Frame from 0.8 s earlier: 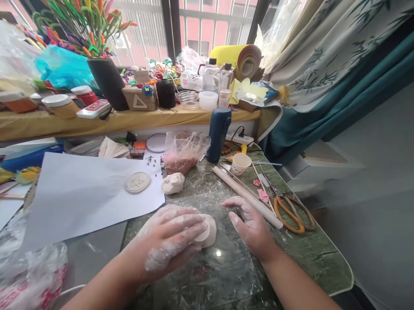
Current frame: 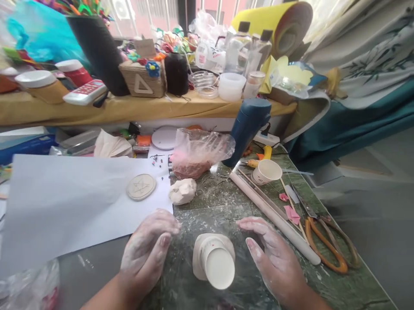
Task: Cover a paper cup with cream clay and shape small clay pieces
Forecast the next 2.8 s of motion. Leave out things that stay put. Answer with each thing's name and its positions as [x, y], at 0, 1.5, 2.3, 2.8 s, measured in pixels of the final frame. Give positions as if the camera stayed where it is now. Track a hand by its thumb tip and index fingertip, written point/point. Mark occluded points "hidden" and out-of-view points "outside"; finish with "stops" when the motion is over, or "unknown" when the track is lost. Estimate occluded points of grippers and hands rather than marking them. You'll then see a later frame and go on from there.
thin metal sculpting tool: hidden hidden [301, 213] [288, 220]
left hand: [166, 236]/[177, 235] [218, 274]/[220, 245] [219, 276]/[223, 250] [218, 279]/[220, 247]
right hand: [250, 244]/[241, 230] [294, 231]/[295, 233] [304, 230]/[306, 233] [284, 221]/[287, 221]

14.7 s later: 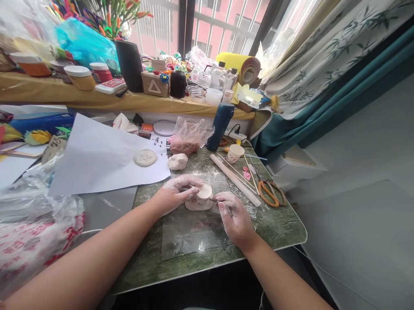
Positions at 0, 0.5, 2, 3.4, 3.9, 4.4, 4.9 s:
right hand: [221, 206]/[216, 203] [222, 206]/[216, 204] [222, 198]/[218, 201] [218, 207]/[213, 207] [224, 199]/[220, 202] [219, 198]/[216, 201] [218, 200]/[215, 203]

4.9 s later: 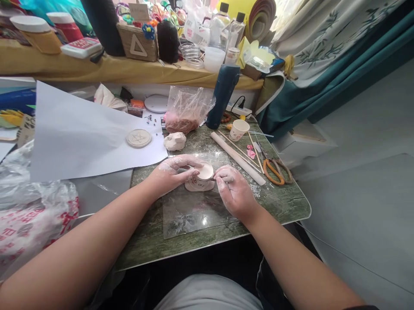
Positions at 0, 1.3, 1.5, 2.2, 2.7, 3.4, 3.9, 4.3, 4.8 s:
thin metal sculpting tool: [215, 178] [212, 191] [215, 185] [213, 187] [214, 185] [212, 189] [207, 193] stops
right hand: [219, 180]/[216, 184] [210, 196]/[204, 197] [220, 191]/[214, 194] [215, 191]/[209, 192] [219, 188]/[214, 190] [214, 191]/[208, 193] [208, 196]/[204, 188] [208, 197]/[201, 191] [210, 195]/[205, 194]

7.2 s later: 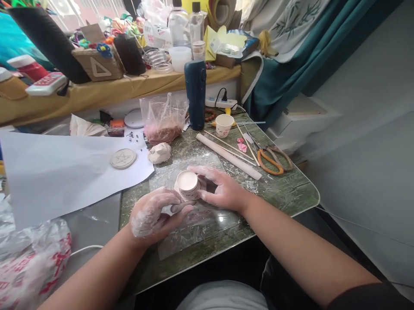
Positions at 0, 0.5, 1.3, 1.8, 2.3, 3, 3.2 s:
left hand: [187, 207]/[181, 204] [180, 200]/[183, 199] [183, 202]/[184, 205] [178, 208]/[181, 209] [182, 203]/[185, 206] stops

